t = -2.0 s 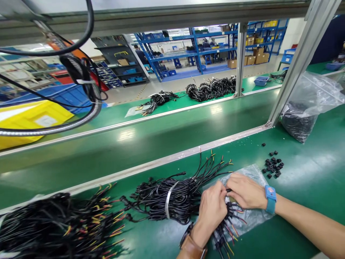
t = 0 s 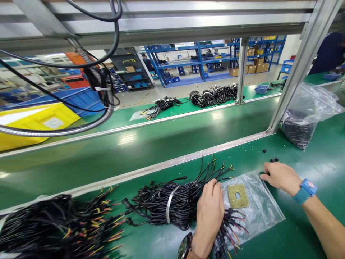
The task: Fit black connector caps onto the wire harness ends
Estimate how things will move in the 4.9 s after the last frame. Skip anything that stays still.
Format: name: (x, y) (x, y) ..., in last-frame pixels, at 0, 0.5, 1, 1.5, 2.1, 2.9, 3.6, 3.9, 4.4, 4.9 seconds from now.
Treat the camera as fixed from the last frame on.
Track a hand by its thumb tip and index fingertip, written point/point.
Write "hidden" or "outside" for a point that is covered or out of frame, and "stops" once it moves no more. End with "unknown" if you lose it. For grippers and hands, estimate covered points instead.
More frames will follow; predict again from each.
black cable with colored wire ends: hidden (227, 187) (228, 188) (230, 190) (229, 192) (226, 192) (227, 192) stops
small black connector cap: hidden hidden (244, 171) (241, 172) (236, 181) hidden hidden hidden hidden hidden
left hand: (220, 190)/(222, 186) (218, 189)/(218, 182) (222, 191)/(223, 187) (226, 195)/(229, 195) (223, 195)/(226, 200) (222, 194)/(225, 197) (222, 192)/(223, 200) (223, 192)/(223, 201) (224, 196)/(225, 200) (224, 193)/(223, 202)
right hand: (263, 174)/(267, 176) (264, 173)/(264, 174) (245, 173)/(243, 174) (241, 174)/(238, 174) (235, 184)/(234, 184) (233, 195)/(235, 198) (233, 191)/(236, 197) (234, 189)/(236, 195) (236, 186)/(236, 192) (236, 185)/(237, 191)

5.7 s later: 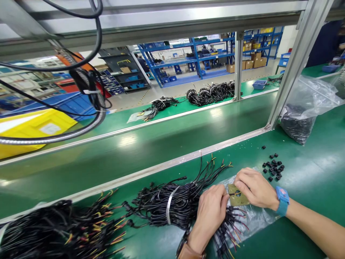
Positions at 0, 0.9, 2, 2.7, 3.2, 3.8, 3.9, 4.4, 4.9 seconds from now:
black cable with colored wire ends: (231, 194) (230, 192) (230, 194) (231, 193) (231, 190) (230, 193) (230, 194) (231, 190) (226, 184)
left hand: (225, 195)/(224, 201) (225, 194)/(223, 203) (224, 196)/(226, 202) (227, 195)/(224, 205) (226, 192)/(224, 200) (225, 196)/(227, 201) (225, 196)/(226, 201) (225, 191)/(224, 198) (220, 188)/(221, 192)
right hand: (237, 183)/(238, 188) (237, 184)/(238, 189) (236, 184)/(238, 188) (236, 183)/(237, 188) (238, 176)/(237, 178) (239, 176)/(236, 176) (239, 176)/(236, 177) stops

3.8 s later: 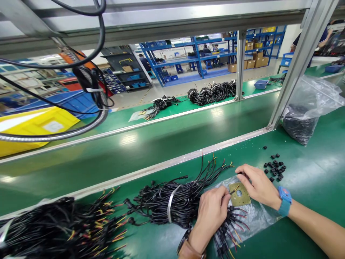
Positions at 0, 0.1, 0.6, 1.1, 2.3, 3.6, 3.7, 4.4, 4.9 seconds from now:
black cable with colored wire ends: (231, 193) (231, 193) (232, 190) (227, 184) (228, 185) (230, 190) stops
small black connector cap: (240, 173) (240, 173) (240, 173) (238, 175) (234, 182) (233, 189) stops
left hand: (226, 196)/(227, 201) (226, 195)/(227, 201) (226, 191)/(225, 198) (221, 187)/(222, 192) (225, 190)/(227, 193) (226, 192)/(227, 199) stops
right hand: (240, 176)/(237, 176) (240, 176)/(237, 177) (240, 176)/(236, 176) (239, 174)/(235, 176) (236, 183)/(232, 183) (232, 193)/(230, 194) (233, 193)/(230, 193) (234, 191)/(232, 191) (232, 192)/(231, 194)

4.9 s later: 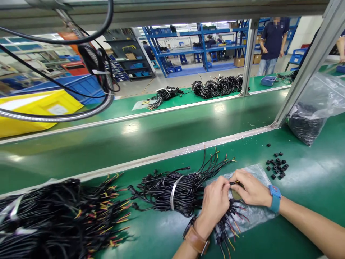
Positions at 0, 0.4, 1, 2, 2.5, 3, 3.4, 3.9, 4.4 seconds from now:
right hand: (233, 186)/(231, 187) (233, 186)/(231, 188) (232, 184)/(230, 185) (240, 164)/(239, 162) (266, 159)/(259, 157) (267, 163)/(259, 160) (256, 163)/(250, 165) (249, 166)/(242, 166) (245, 165)/(239, 167)

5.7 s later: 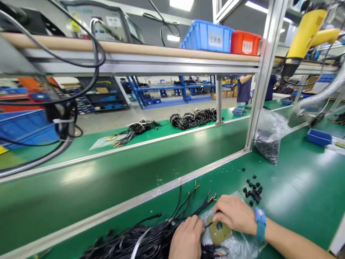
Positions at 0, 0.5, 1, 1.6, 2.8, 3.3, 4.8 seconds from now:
black cable with colored wire ends: (208, 225) (207, 225) (207, 224) (210, 217) (211, 214) (213, 213) (212, 219)
right hand: (213, 218)/(215, 216) (211, 224)/(210, 218) (212, 221)/(212, 216) (216, 215)/(215, 215) (219, 210)/(217, 210) (221, 203)/(220, 204) (220, 205)/(219, 207)

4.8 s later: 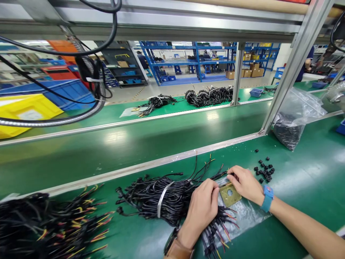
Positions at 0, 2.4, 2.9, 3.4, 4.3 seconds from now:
small black connector cap: (229, 175) hidden hidden (231, 167) (229, 175)
right hand: (229, 176)/(228, 177) (216, 182)/(217, 178) (216, 183)/(218, 178) (229, 172)/(226, 166) (229, 174)/(224, 175)

